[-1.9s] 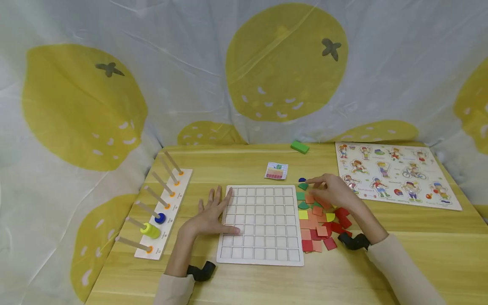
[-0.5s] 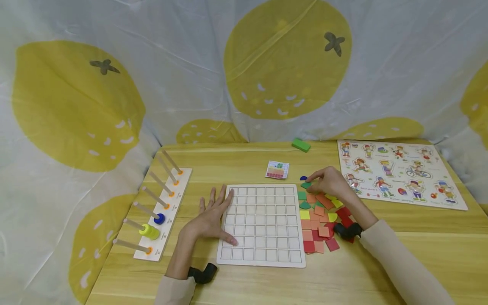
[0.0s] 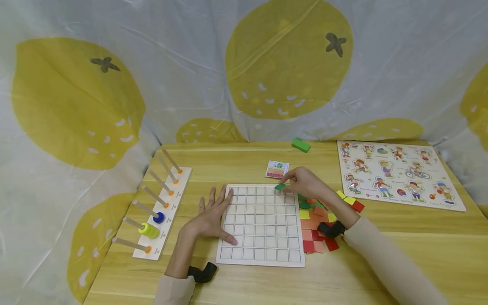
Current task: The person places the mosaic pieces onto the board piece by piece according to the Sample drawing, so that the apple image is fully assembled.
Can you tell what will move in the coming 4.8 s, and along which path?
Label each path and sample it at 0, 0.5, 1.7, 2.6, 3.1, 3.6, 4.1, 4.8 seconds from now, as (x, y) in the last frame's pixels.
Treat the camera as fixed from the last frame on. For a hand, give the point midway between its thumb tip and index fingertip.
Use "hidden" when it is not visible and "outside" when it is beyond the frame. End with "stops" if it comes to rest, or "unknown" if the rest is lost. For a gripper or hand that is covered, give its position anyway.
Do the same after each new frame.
green quarter-circle tile: (280, 187) (260, 191) stops
green square tile: (302, 197) (302, 197) (302, 197) (305, 190) (305, 191) (285, 192) (271, 191) (270, 190)
right hand: (276, 188) (256, 192) (300, 198) (302, 191) (303, 194) (282, 193) (266, 192) (265, 191)

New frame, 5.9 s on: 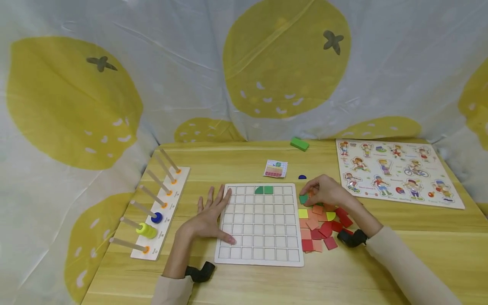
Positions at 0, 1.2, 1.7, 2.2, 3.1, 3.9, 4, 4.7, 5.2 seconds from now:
green quarter-circle tile: (303, 198) (302, 196) (270, 199) stops
green square tile: (317, 203) (317, 203) hidden hidden hidden (316, 204) (313, 203) (312, 199) (308, 198)
right hand: (298, 202) (296, 199) (266, 201) (263, 200) (264, 197) (315, 204) (313, 206) (306, 201) (304, 200)

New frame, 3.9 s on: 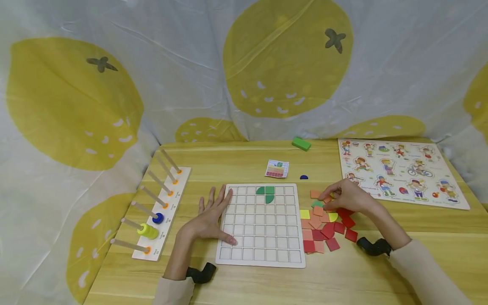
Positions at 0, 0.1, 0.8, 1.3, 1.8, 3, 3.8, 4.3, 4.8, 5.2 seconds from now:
green square tile: (318, 204) (315, 203) (313, 200) (309, 199) (263, 196) stops
right hand: (317, 205) (314, 206) (307, 202) (305, 201) (259, 199) (309, 192) (308, 184) (297, 180) stops

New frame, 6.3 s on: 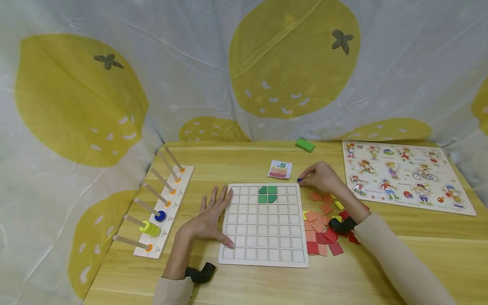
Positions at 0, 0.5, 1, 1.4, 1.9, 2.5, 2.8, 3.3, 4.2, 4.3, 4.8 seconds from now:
blue semicircle tile: (300, 180) (257, 194) (251, 200) stops
yellow quarter-circle tile: hidden (335, 195) (335, 195) (335, 195) (335, 195) (335, 195) (335, 195) (332, 194) (314, 195) (314, 196) (314, 191)
right hand: (295, 183) (254, 198) (249, 202) (249, 203) (247, 201) (315, 192) (329, 196) (329, 197) (311, 192) stops

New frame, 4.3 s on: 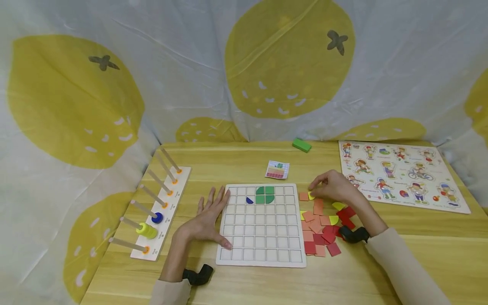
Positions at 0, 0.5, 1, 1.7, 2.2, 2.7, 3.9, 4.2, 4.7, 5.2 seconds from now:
yellow quarter-circle tile: (311, 196) (311, 191) (313, 190) (311, 190) (290, 201) (280, 208) stops
yellow square tile: (340, 194) (340, 194) (340, 194) (340, 194) (340, 194) (340, 194) (340, 194) (340, 194) (333, 197) (327, 193)
right hand: (306, 193) (306, 193) (310, 192) (306, 193) (286, 204) (276, 210) (298, 202) (335, 197) (329, 199) (324, 198)

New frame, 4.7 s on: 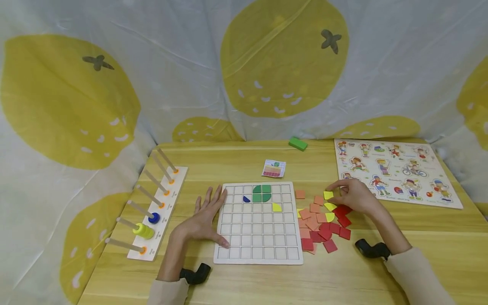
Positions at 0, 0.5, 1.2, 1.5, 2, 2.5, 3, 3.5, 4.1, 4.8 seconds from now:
yellow square tile: (329, 195) (323, 191) (269, 207) stops
yellow mosaic tile: (330, 206) (330, 206) (330, 206) (330, 206) (330, 206) (330, 206) (330, 206) (328, 207) (320, 203) (326, 203)
right hand: (325, 196) (320, 195) (266, 209) (264, 209) (266, 206) (295, 230) (315, 219) (325, 210) (316, 207) (320, 206)

